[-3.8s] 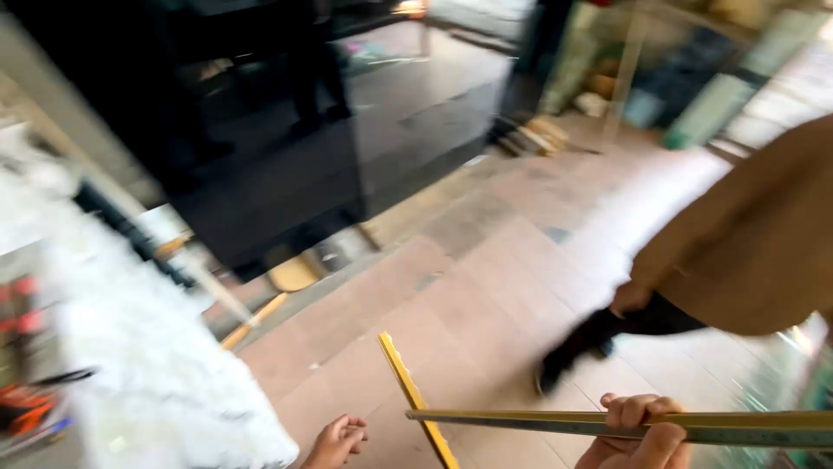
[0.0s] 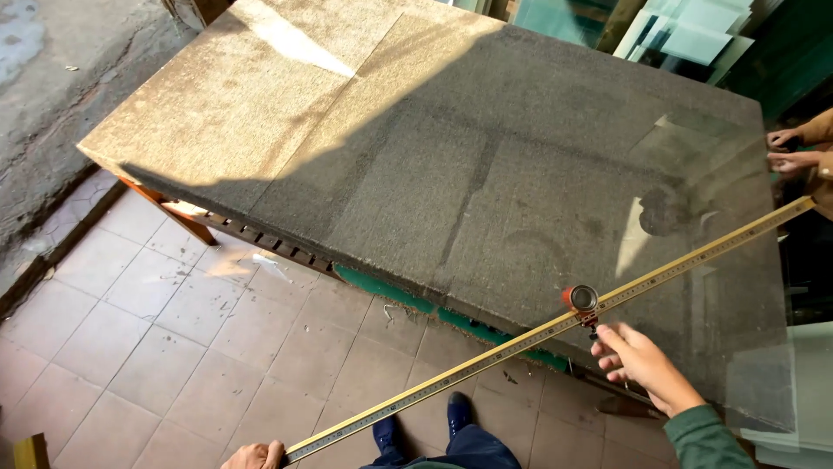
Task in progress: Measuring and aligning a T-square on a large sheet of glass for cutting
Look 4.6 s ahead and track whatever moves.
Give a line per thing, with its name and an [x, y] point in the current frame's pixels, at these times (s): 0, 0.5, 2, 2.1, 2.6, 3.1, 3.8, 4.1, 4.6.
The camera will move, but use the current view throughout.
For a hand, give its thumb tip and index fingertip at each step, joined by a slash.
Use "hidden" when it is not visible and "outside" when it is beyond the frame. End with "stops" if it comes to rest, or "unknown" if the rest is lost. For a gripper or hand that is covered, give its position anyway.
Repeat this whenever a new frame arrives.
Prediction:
gold T-square glass cutter: [521, 344] [519, 351] [505, 358] [505, 359] [505, 362] [512, 354] [499, 356] stops
right hand: [604, 326]/[595, 340] [669, 300]/[644, 288] [531, 352]/[518, 333] [531, 352]/[519, 333] [532, 354]/[518, 330] [523, 358]/[514, 329] [526, 374]/[511, 371] [527, 374]/[514, 386] [537, 369]/[503, 392]

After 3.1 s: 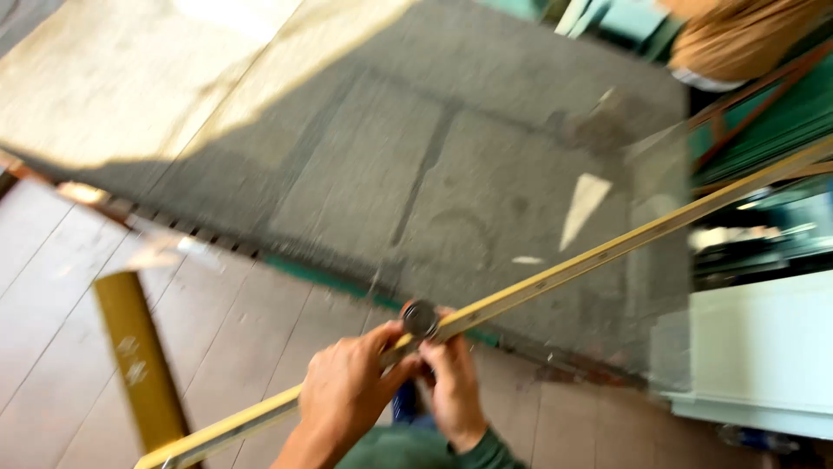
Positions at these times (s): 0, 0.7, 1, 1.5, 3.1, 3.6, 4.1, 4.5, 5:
gold T-square glass cutter: [416, 339] [406, 341] [402, 344] [403, 343] hidden hidden [336, 312] [300, 228] [266, 128]
left hand: [417, 361]/[406, 338] [408, 356]/[381, 363] stops
right hand: [425, 342]/[421, 313] [428, 358]/[420, 355] [431, 358]/[421, 370] [440, 353]/[409, 377] unknown

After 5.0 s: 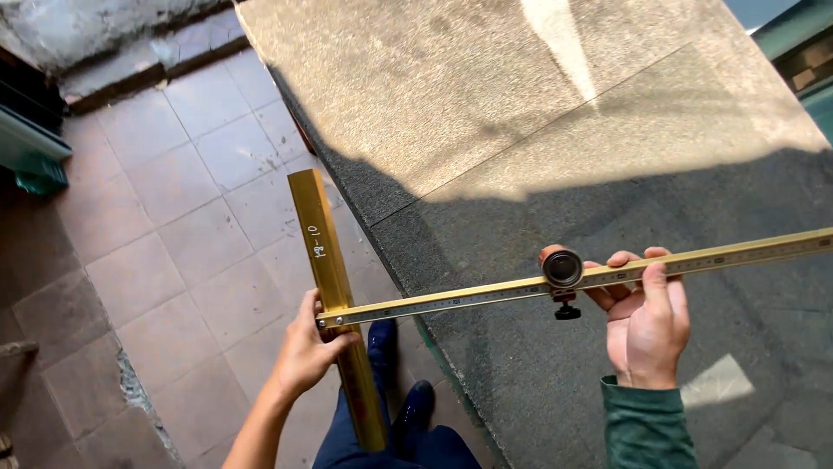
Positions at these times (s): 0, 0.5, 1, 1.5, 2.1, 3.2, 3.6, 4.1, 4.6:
gold T-square glass cutter: [547, 284] [526, 232] [516, 216] [519, 221] [530, 246] [491, 182] [493, 182] [554, 285] [643, 425]
left hand: [358, 341]/[337, 297] [396, 318]/[381, 303] [387, 299]/[373, 288] [396, 311]/[386, 295] [405, 337]/[394, 321] [378, 261]/[372, 254] [380, 261]/[376, 257] [441, 374]/[429, 365] outside
right hand: [655, 263]/[643, 255] [583, 197]/[578, 190] [571, 179]/[568, 175] [573, 178]/[570, 174] [584, 208]/[578, 202] [518, 164]/[516, 163] [521, 166]/[519, 167] [586, 264]/[579, 256] [674, 406]/[664, 395]

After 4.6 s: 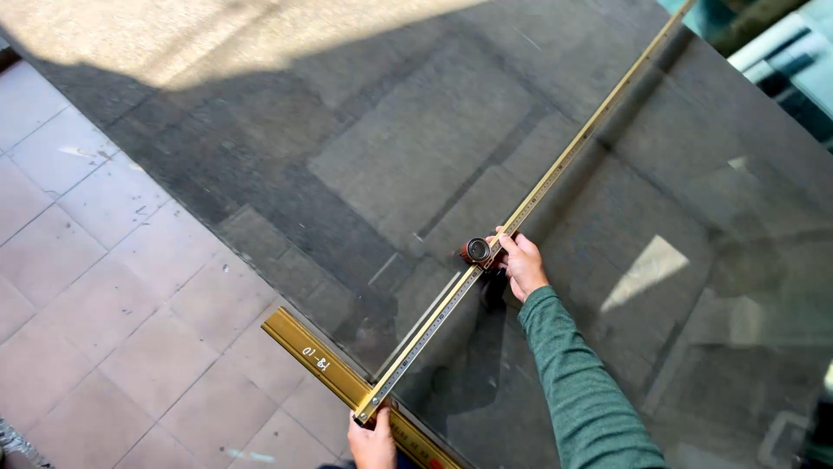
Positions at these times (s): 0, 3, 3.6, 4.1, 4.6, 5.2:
gold T-square glass cutter: [482, 263] outside outside outside outside outside
left hand: [386, 399]/[373, 398] outside outside outside outside outside

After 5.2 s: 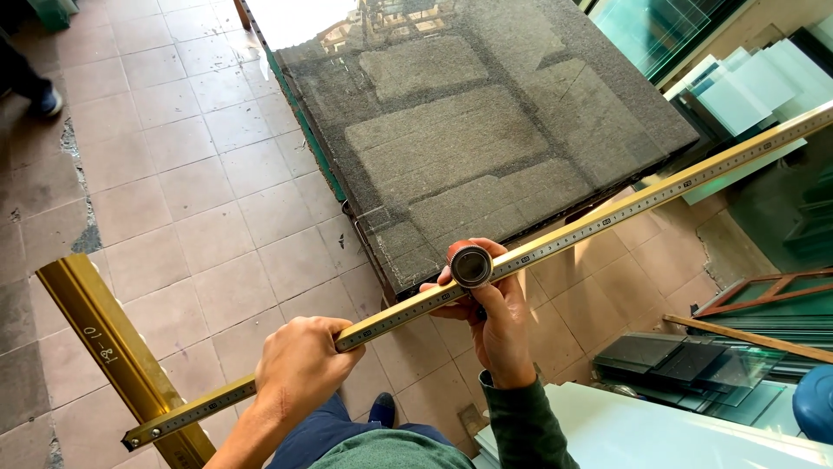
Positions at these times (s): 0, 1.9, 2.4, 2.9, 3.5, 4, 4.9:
gold T-square glass cutter: [449, 293] hidden [271, 14] outside outside outside outside

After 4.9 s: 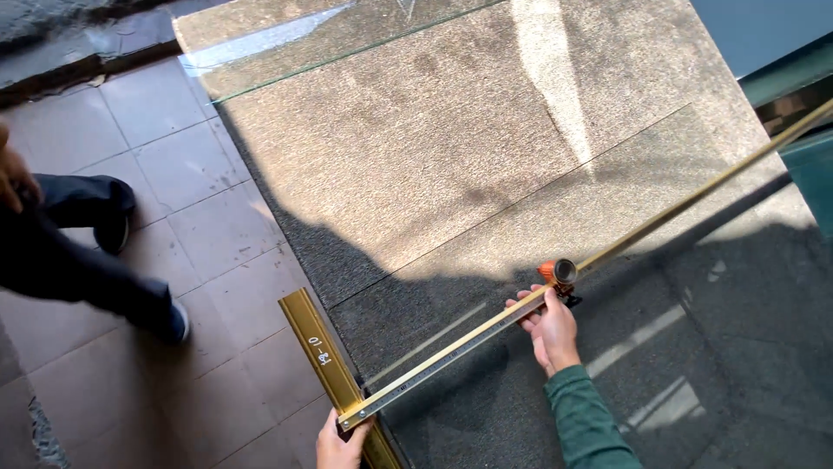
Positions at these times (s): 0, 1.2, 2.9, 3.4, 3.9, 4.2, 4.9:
gold T-square glass cutter: [534, 301] [505, 256] outside outside outside outside outside
left hand: [371, 415]/[360, 401] [345, 364]/[338, 356] outside unknown
right hand: [552, 290]/[534, 290] [516, 245]/[504, 246] outside outside outside outside outside

